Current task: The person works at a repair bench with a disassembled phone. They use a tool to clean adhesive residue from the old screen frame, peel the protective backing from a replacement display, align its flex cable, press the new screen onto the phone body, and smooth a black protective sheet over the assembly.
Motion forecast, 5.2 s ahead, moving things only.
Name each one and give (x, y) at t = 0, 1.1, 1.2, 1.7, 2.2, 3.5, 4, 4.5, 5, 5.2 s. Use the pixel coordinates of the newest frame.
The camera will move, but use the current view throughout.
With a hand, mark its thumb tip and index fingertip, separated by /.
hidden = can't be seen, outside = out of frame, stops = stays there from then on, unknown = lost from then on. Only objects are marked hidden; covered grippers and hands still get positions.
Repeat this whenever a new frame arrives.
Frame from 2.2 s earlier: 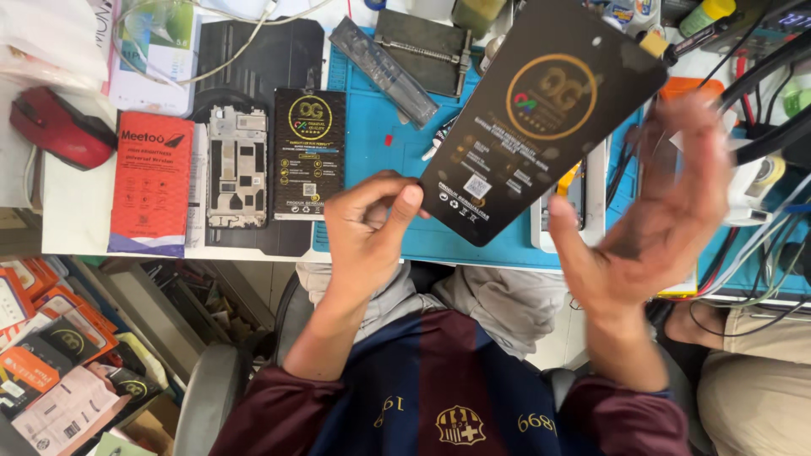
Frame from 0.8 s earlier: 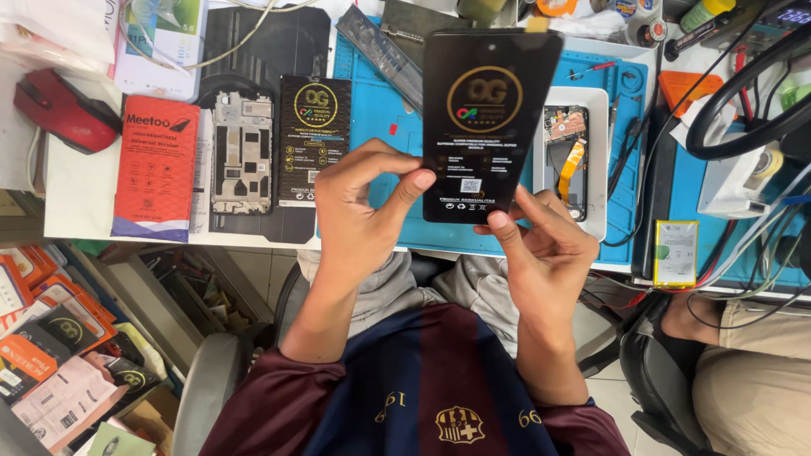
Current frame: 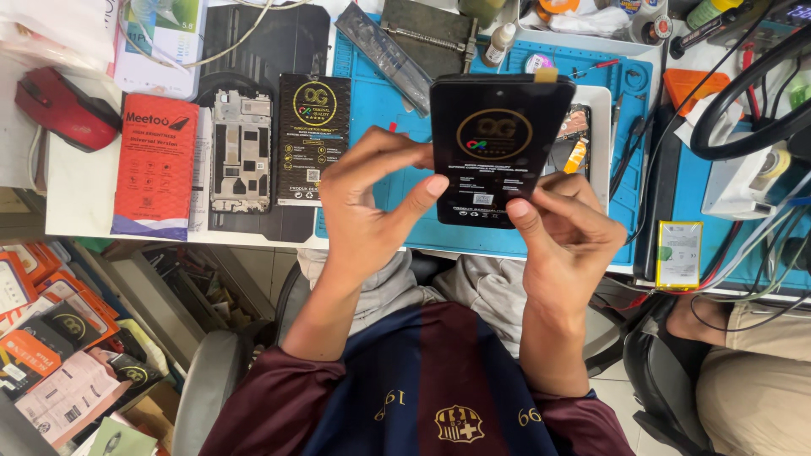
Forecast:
black phone screen assembly with printed protective film: (494, 149) (501, 181) (497, 185) (480, 189) (474, 192) (439, 187) (448, 156) (470, 218) (491, 270) (495, 301)
left hand: (442, 180)/(430, 162) (452, 186)/(435, 154) (455, 187)/(435, 143) (459, 182)/(449, 167) (458, 193)/(451, 178) (393, 129)/(404, 126) (350, 141)/(362, 123) (390, 227)/(386, 215) (472, 315)/(456, 240) (505, 313)/(504, 281)
right hand: (510, 207)/(528, 188) (526, 196)/(543, 178) (523, 201)/(538, 183) (504, 204)/(529, 168) (492, 203)/(514, 182) (511, 204)/(532, 155) (494, 225)/(535, 210) (559, 250)/(595, 236) (520, 282)/(545, 279) (521, 289)/(544, 290)

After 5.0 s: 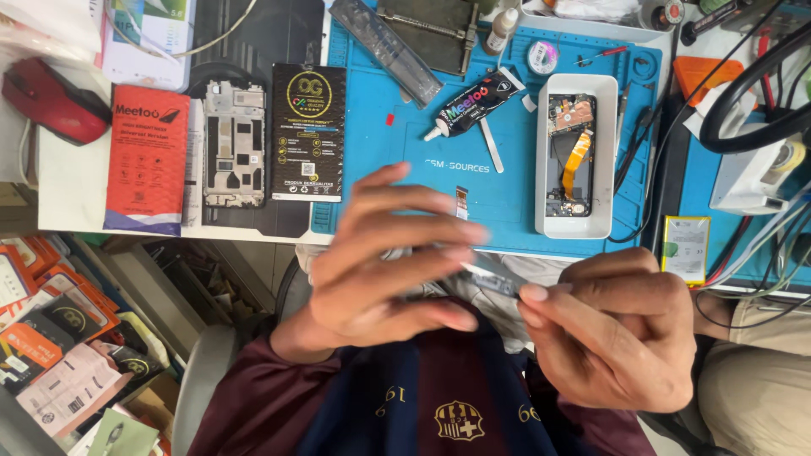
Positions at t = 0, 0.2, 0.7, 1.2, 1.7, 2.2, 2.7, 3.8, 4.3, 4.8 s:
black phone screen assembly with printed protective film: (488, 272) (490, 305) (494, 286) (488, 280) (490, 242) (492, 237) (474, 220) (562, 202) (545, 266) (547, 272)
left hand: (465, 321)/(449, 243) (500, 320)/(499, 286) (488, 302)/(490, 270) (492, 294)/(491, 266) (490, 250)/(498, 217) (483, 233)/(491, 223) (462, 186)/(492, 171) (452, 240)/(440, 226) (479, 280)/(450, 253) (488, 288)/(464, 262)
right hand: (518, 284)/(543, 283) (519, 292)/(542, 294) (523, 288)/(565, 271) (525, 283)/(559, 267) (531, 249)/(561, 229) (518, 239)/(561, 223) (515, 200)/(541, 192) (653, 184)/(640, 161) (516, 275)/(643, 234) (524, 285)/(628, 267)

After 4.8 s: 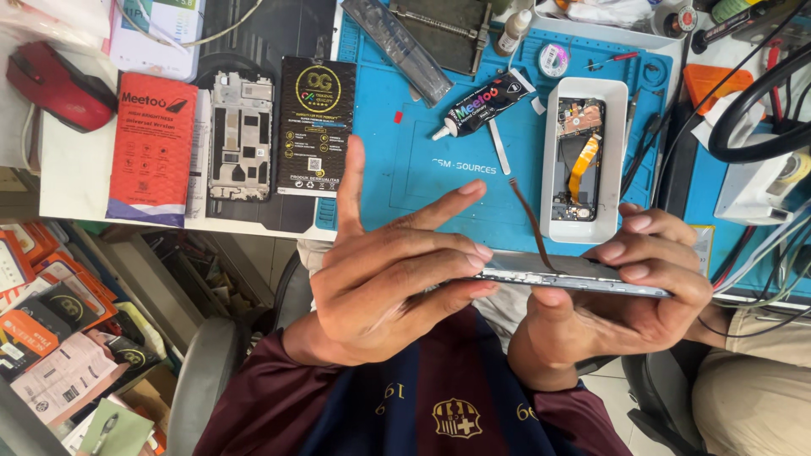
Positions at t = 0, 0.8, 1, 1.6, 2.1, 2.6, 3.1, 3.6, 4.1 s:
black phone screen assembly with printed protective film: (555, 275) (472, 173) (476, 182) (464, 186) (462, 185) (462, 175) (461, 162) stops
left hand: (496, 289)/(473, 263) (471, 188)/(469, 142) (467, 172)/(470, 149) (456, 177)/(461, 159) (453, 168)/(460, 149) (431, 162)/(463, 131) (426, 190)/(448, 126) (415, 220)/(451, 131) (436, 219)/(457, 137)
right hand: (533, 287)/(634, 271) (490, 184)/(497, 174) (490, 192)/(498, 182) (492, 172)/(509, 160) (499, 169)/(511, 159) (488, 171)/(515, 143) (474, 192)/(517, 121) (462, 209)/(520, 120) (446, 206)/(523, 120)

